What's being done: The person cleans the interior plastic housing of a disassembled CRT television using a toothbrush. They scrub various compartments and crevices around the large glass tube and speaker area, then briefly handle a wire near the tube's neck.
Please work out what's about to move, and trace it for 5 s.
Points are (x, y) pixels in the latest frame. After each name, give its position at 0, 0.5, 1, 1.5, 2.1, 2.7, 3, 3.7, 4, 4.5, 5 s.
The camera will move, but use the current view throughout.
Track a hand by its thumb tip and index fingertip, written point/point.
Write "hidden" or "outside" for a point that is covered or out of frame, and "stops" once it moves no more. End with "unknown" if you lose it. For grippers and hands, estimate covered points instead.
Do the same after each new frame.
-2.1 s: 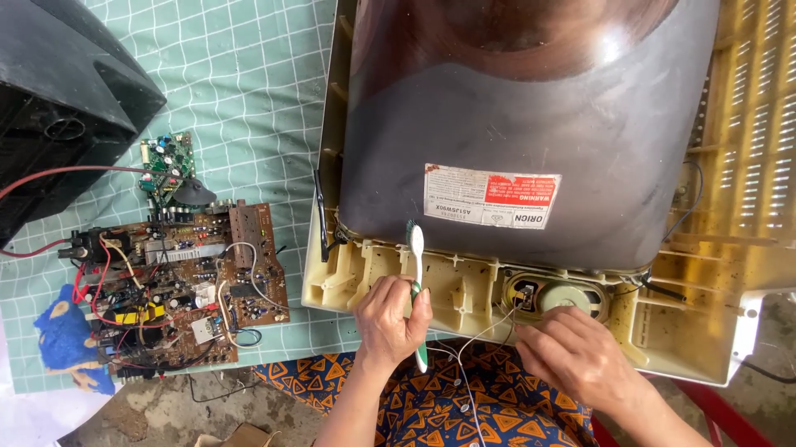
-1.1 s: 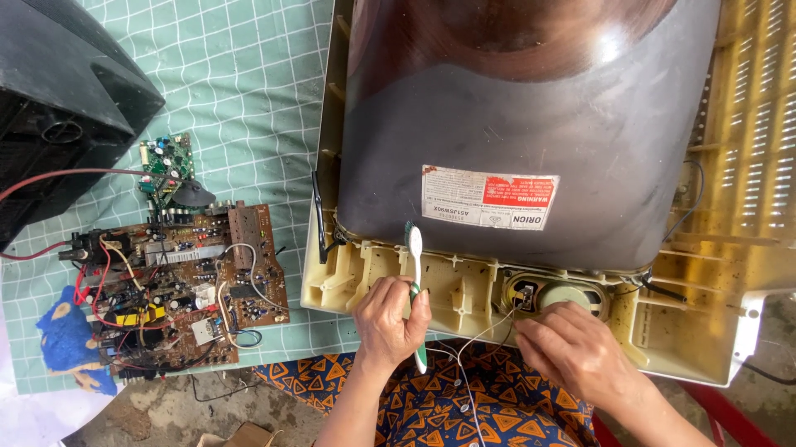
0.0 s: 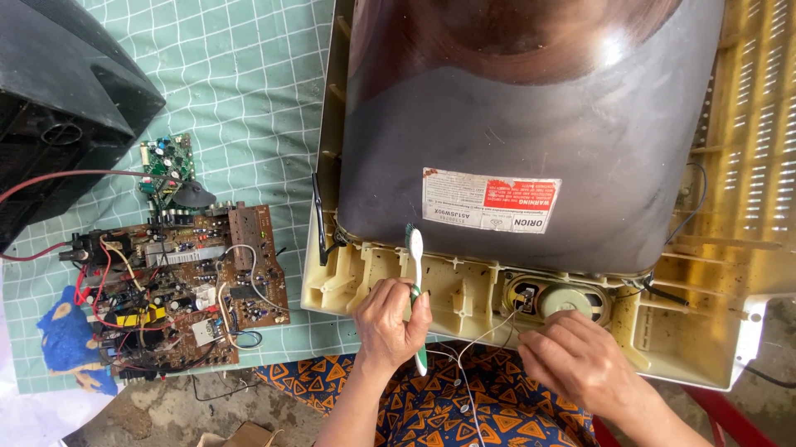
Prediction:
small screwdriver with purple end: hidden hidden hidden (551, 337) hidden hidden hidden (533, 331) hidden hidden hidden
right hand: (521, 346)/(526, 338) (523, 345)/(528, 340) (527, 334)/(533, 332) (559, 335)/(555, 336) (522, 338)/(525, 327) (524, 334)/(527, 328) (530, 333)/(535, 327) (539, 330)/(538, 330) (535, 334)/(533, 325) (532, 331)/(532, 324) (533, 342)/(538, 340)

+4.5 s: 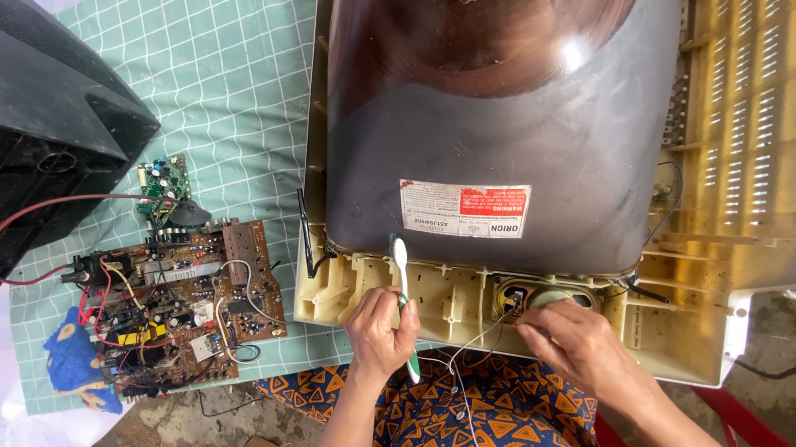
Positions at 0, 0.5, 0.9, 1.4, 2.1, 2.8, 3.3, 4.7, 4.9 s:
right hand: (523, 333)/(523, 327) (524, 344)/(530, 342) (529, 347)/(533, 345) (525, 347)/(528, 346) (514, 347)/(516, 340) (522, 338)/(523, 332) (516, 339)/(517, 330) stops

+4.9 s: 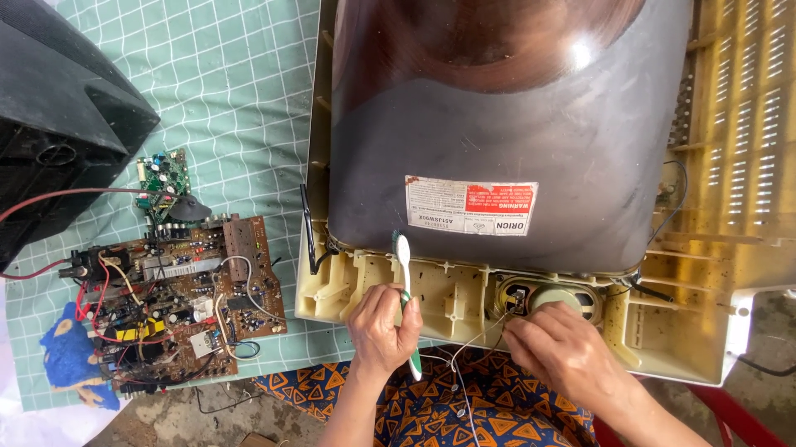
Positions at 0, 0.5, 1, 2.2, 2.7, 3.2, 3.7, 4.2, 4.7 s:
small screwdriver with purple end: hidden hidden hidden hidden hidden (555, 330) (542, 302) hidden hidden
right hand: (512, 335)/(516, 330) (514, 333)/(518, 330) (517, 334)/(522, 331) (519, 328)/(523, 324) (529, 322)/(531, 321) (577, 319)/(566, 332) (559, 295)/(555, 299) (515, 306)/(521, 302) (511, 314)/(514, 310)

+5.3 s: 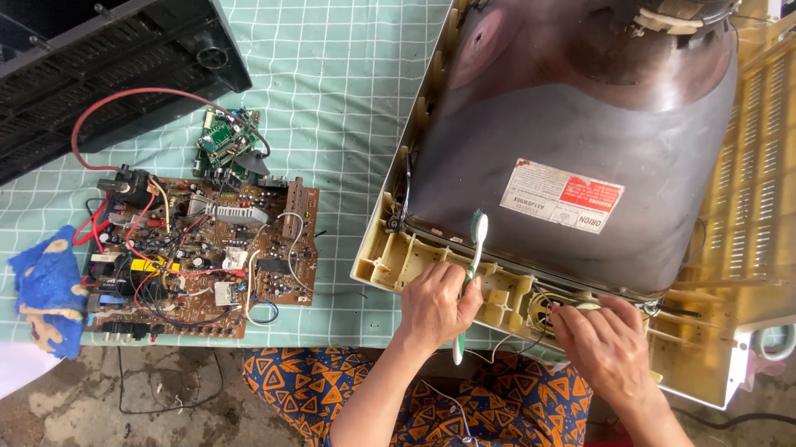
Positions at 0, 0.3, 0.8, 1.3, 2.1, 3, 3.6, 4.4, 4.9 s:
right hand: (558, 307)/(565, 307) (556, 313)/(563, 311) (538, 320)/(539, 306) (539, 326)/(538, 308) (553, 330)/(554, 316) (574, 326)/(573, 317) (567, 327)/(568, 315) stops

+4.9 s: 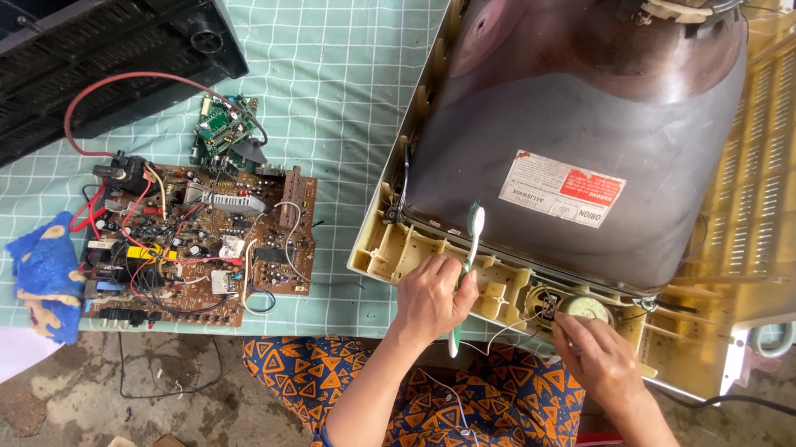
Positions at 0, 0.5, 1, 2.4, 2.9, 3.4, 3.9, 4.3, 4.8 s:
small screwdriver with purple end: (575, 345) (582, 341) (582, 342) (588, 331) (588, 329) (597, 321) (599, 321) (597, 323) (590, 321)
right hand: (560, 325)/(565, 315) (568, 323)/(570, 313) (572, 322)/(575, 312) (571, 313)/(572, 304) (573, 309)/(576, 301) (578, 309)/(580, 295) (581, 306)/(587, 294) (572, 311)/(575, 299) (574, 308)/(579, 295)

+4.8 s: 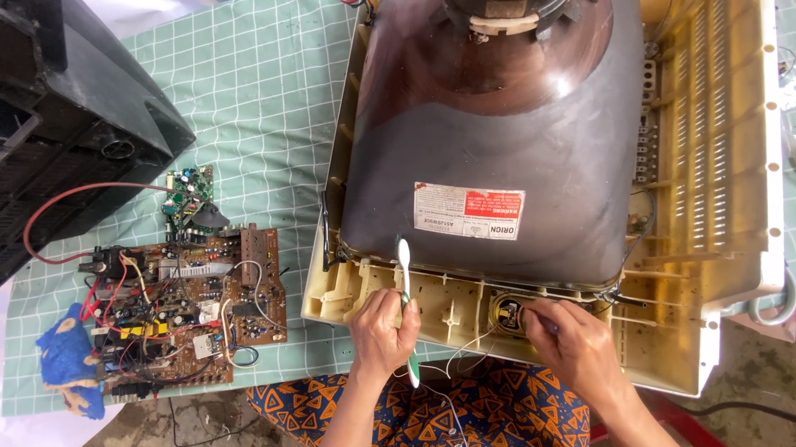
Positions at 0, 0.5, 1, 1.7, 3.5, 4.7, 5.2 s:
green and white toothbrush: (407, 309) (403, 310) (404, 308) (403, 310) (649, 272) (773, 280) (768, 303)
small screwdriver with purple end: (549, 327) (548, 325) (561, 326) (545, 322) (606, 326) (686, 320) (685, 332)
left hand: (409, 301)/(405, 312) (407, 301)/(403, 310) (408, 300)/(404, 311) (407, 301)/(403, 312) (446, 361)/(450, 325) unknown
right hand: (532, 315)/(533, 302) (530, 317)/(530, 302) (538, 313)/(540, 301) (529, 313)/(531, 301) (577, 314)/(574, 302) (675, 302)/(669, 286) (675, 315)/(669, 295)

